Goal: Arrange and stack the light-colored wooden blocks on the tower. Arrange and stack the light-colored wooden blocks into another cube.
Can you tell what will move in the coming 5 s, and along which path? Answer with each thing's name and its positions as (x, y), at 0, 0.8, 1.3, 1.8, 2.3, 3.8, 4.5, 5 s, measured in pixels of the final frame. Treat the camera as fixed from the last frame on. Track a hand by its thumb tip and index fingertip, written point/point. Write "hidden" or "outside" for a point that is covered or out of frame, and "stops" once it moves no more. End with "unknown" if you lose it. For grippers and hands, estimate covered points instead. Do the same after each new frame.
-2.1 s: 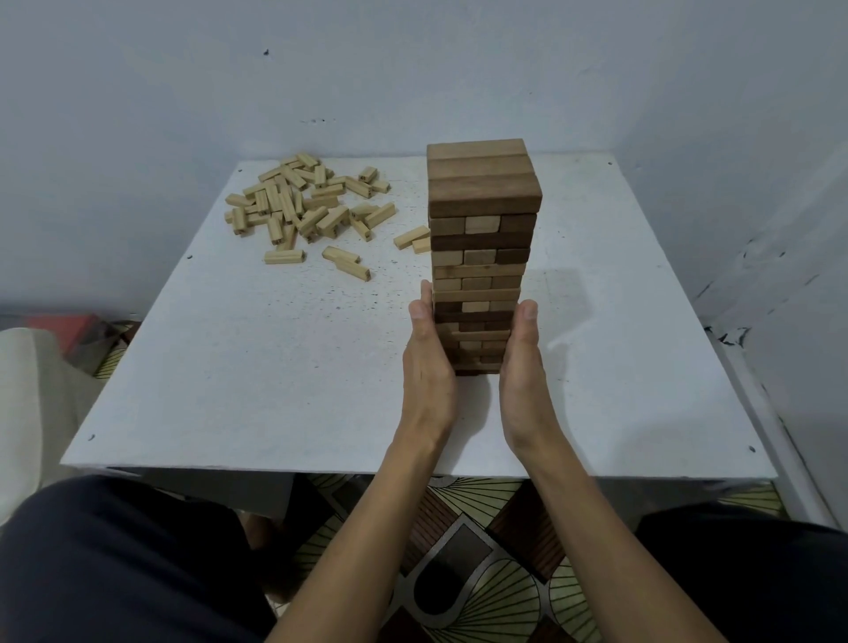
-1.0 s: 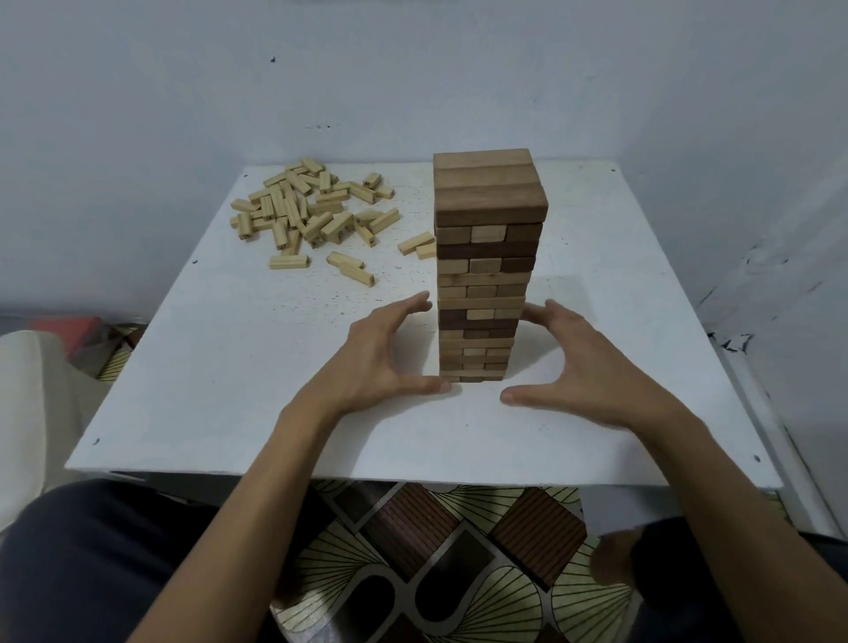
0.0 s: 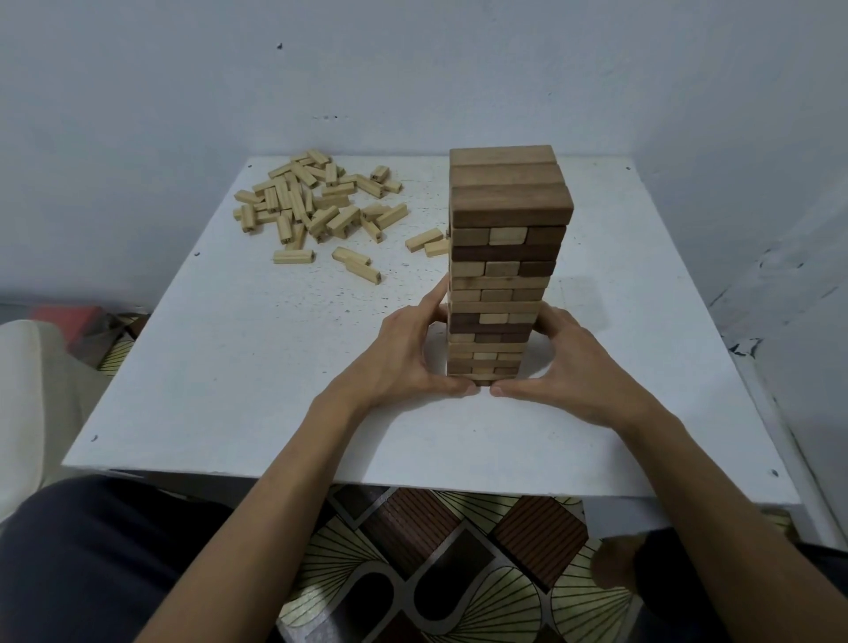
tall brown wooden block tower: (501, 268) (502, 268) (503, 268) (503, 267) (502, 268) (521, 248) (560, 217) (562, 218)
left hand: (474, 383)/(462, 288) (482, 380)/(477, 300) (482, 381)/(477, 305) (481, 382)/(478, 306) (485, 380)/(480, 308) (490, 358)/(500, 280) (520, 329)/(528, 253) (526, 333)/(522, 251)
right hand: (488, 385)/(502, 300) (486, 386)/(500, 297) (486, 387)/(498, 297) (486, 384)/(497, 298) (484, 384)/(496, 296) (498, 364)/(511, 281) (528, 330)/(541, 254) (526, 334)/(541, 256)

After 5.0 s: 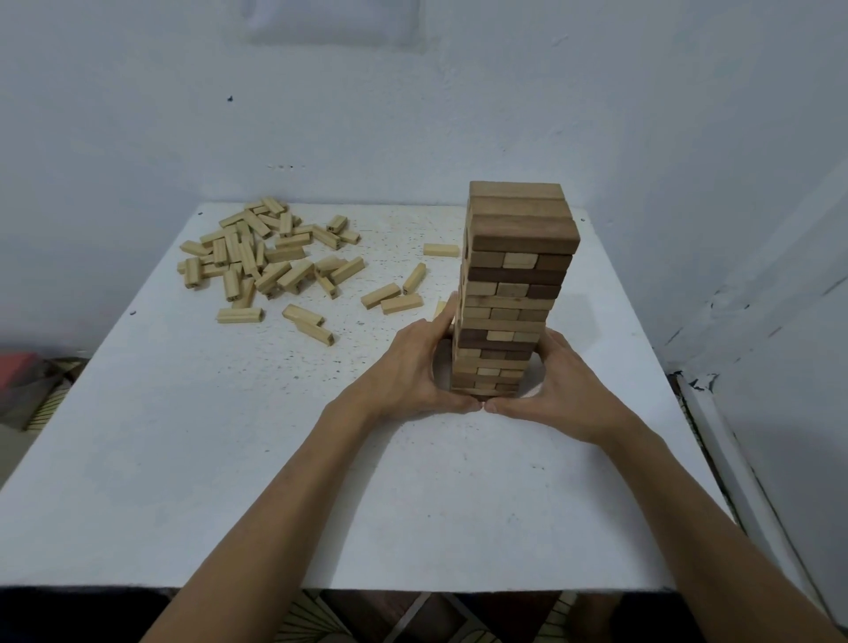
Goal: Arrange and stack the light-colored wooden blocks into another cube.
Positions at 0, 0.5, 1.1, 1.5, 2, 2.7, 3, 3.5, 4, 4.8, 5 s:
light wooden block: (315, 333) (315, 333) (315, 333) (315, 338) (279, 401) (289, 463) (292, 469) stops
pair of light wooden blocks: (413, 305) (413, 305) (413, 305) (404, 308) (325, 369) (281, 444) (286, 447) (287, 445) (295, 441) stops
left hand: (483, 401)/(478, 313) (415, 416)/(408, 337) (298, 366)/(303, 331) (297, 347)/(309, 325) (264, 404)/(270, 397) (269, 471)/(277, 427) (269, 485)/(274, 431) (258, 491)/(261, 425) (260, 483)/(260, 435) stops
right hand: (483, 402)/(497, 318) (507, 460)/(529, 455) (350, 346)/(367, 297) (369, 322)/(397, 301) (328, 387)/(331, 384) (286, 479)/(289, 450) (297, 484)/(293, 446) (304, 483)/(303, 435) (301, 484)/(310, 434) (261, 516)/(323, 415) (264, 517)/(322, 415)

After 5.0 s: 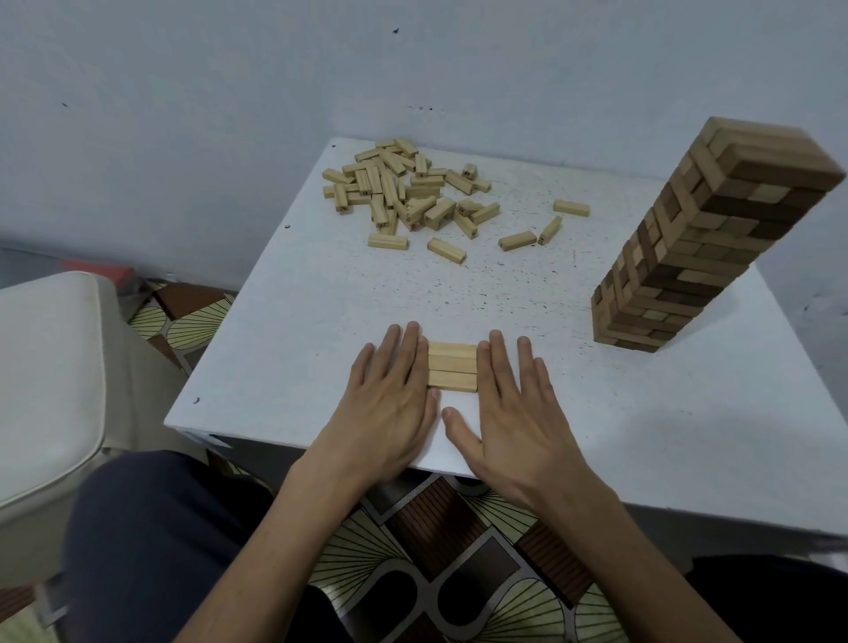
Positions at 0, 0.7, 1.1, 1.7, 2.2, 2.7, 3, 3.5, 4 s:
light wooden block: (388, 241) (388, 241) (395, 242) (391, 254) (388, 255) (383, 257) (382, 259) (352, 278) (360, 332)
light wooden block: (447, 251) (447, 251) (441, 248) (426, 252) (429, 253) (429, 253) (426, 253) (405, 298) (392, 326)
light wooden block: (465, 225) (465, 225) (465, 225) (451, 221) (439, 218) (439, 224) (426, 242) (385, 297) (379, 331)
left hand: (430, 382)/(411, 347) (393, 295)/(404, 272) (378, 254)/(395, 244) (385, 252)/(392, 243) (379, 252)/(389, 241) (370, 258)/(384, 244) (377, 258)/(385, 245) (355, 275)/(359, 274) (365, 361)/(372, 313)
right hand: (454, 408)/(487, 335) (475, 286)/(469, 269) (459, 248)/(455, 246) (437, 239)/(435, 219) (461, 218)/(455, 216) (438, 228)/(440, 213) (438, 236)/(443, 257) (413, 293)/(385, 285) (393, 336)/(390, 324)

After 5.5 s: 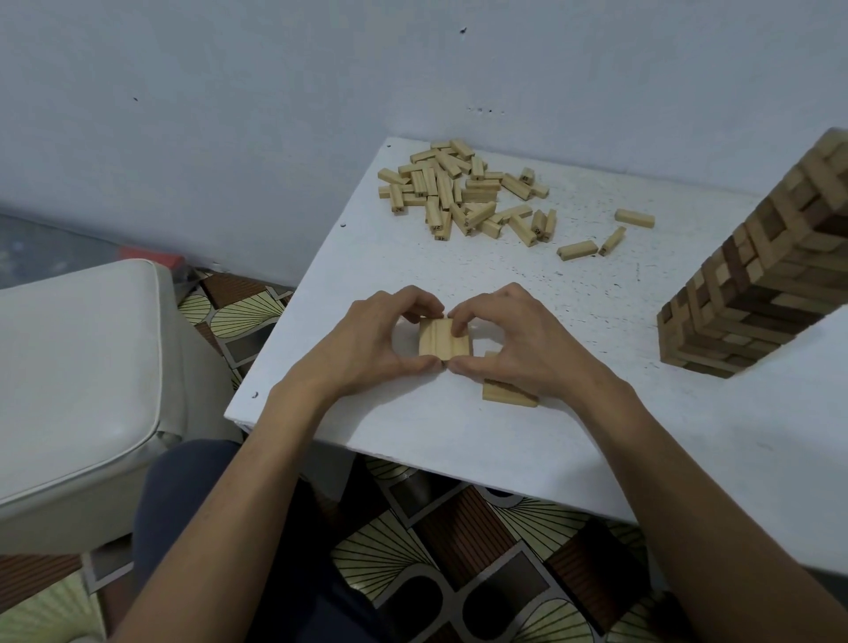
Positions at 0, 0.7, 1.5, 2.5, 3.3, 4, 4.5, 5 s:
light wooden block: (428, 338) (498, 371) stops
light wooden block: (461, 341) (535, 377) stops
light wooden block: (444, 339) (515, 374) stops
light wooden block: (481, 215) (481, 215) (481, 215) (481, 215) (477, 211) (461, 223) (458, 285) (467, 296)
pair of light wooden blocks: (543, 224) (543, 224) (543, 224) (543, 224) (546, 217) (531, 216) (471, 318) (476, 317)
left hand: (440, 363)/(441, 311) (512, 397)/(514, 344) (507, 403)/(514, 350) (479, 273)/(483, 255) (463, 224)/(473, 216) (445, 232)/(460, 222) (441, 283)/(452, 280) (456, 304)/(463, 297)
right hand: (447, 365)/(452, 333) (522, 401)/(521, 364) (517, 404)/(516, 371) (538, 269)/(538, 252) (538, 232)/(541, 235) (541, 227)/(545, 232) (492, 320)/(482, 314) (492, 329)/(491, 321)

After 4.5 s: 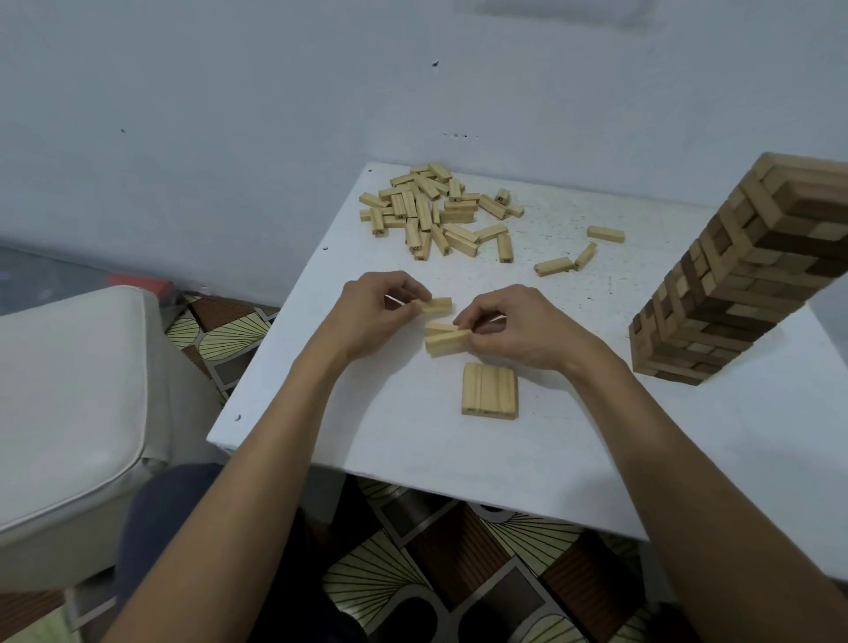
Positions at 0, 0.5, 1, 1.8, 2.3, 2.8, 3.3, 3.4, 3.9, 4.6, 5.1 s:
light wooden block: (435, 305) (443, 315) (450, 316) (448, 316) (446, 319) (447, 316) (447, 315) (447, 315) (447, 316) (457, 313) (492, 360)
pair of light wooden blocks: (448, 337) (453, 335) (454, 341) (453, 341) (448, 337) (448, 334) (448, 333) (448, 333) (448, 334) (458, 331) (493, 382)
left hand: (418, 303)/(429, 300) (433, 323)/(440, 316) (439, 332)/(442, 330) (440, 329)/(433, 329) (444, 349)/(438, 312) (437, 342)/(412, 309) (424, 343)/(408, 324) (427, 343)/(410, 324) (444, 344)/(427, 282) (444, 346)/(444, 263) (487, 402)/(490, 306)
right hand: (468, 338)/(458, 332) (469, 346)/(467, 339) (468, 330)/(468, 318) (470, 326)/(460, 329) (462, 343)/(460, 324) (476, 338)/(475, 324) (474, 333)/(474, 320) (476, 327)/(475, 319) (464, 342)/(464, 298) (476, 345)/(467, 308) (512, 406)/(505, 359)

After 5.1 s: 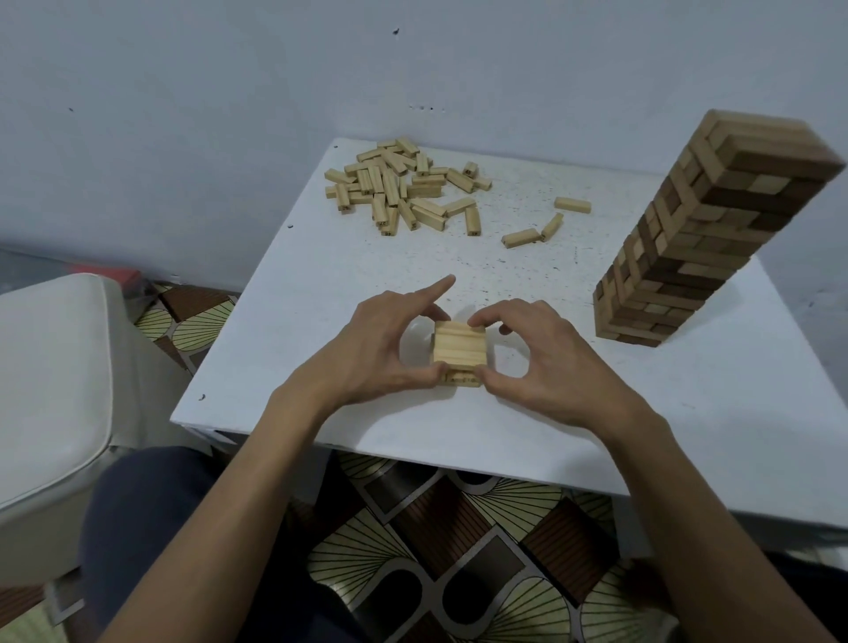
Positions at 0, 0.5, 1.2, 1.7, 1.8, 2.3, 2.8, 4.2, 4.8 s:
light wooden block: (429, 219) (429, 219) (429, 219) (429, 219) (429, 219) (432, 218) (419, 255) (426, 281) (420, 289)
light wooden block: (521, 237) (521, 237) (521, 237) (521, 237) (521, 237) (505, 246) (444, 303) (427, 302) (449, 294)
light wooden block: (551, 227) (551, 227) (551, 227) (551, 227) (551, 227) (510, 233) (427, 289) (428, 291) (434, 292)
left hand: (450, 367)/(453, 274) (449, 384)/(453, 292) (459, 383)/(456, 290) (419, 249)/(426, 227) (421, 235)/(428, 209) (436, 229)/(434, 219) (404, 267)/(407, 253) (417, 306)/(424, 275) (422, 312)/(425, 264)
right hand: (478, 371)/(469, 326) (470, 383)/(462, 335) (462, 373)/(462, 311) (533, 245)/(529, 212) (525, 248)/(526, 216) (503, 247)/(513, 249) (442, 306)/(437, 299) (443, 307)/(433, 262) (458, 293)/(446, 280)

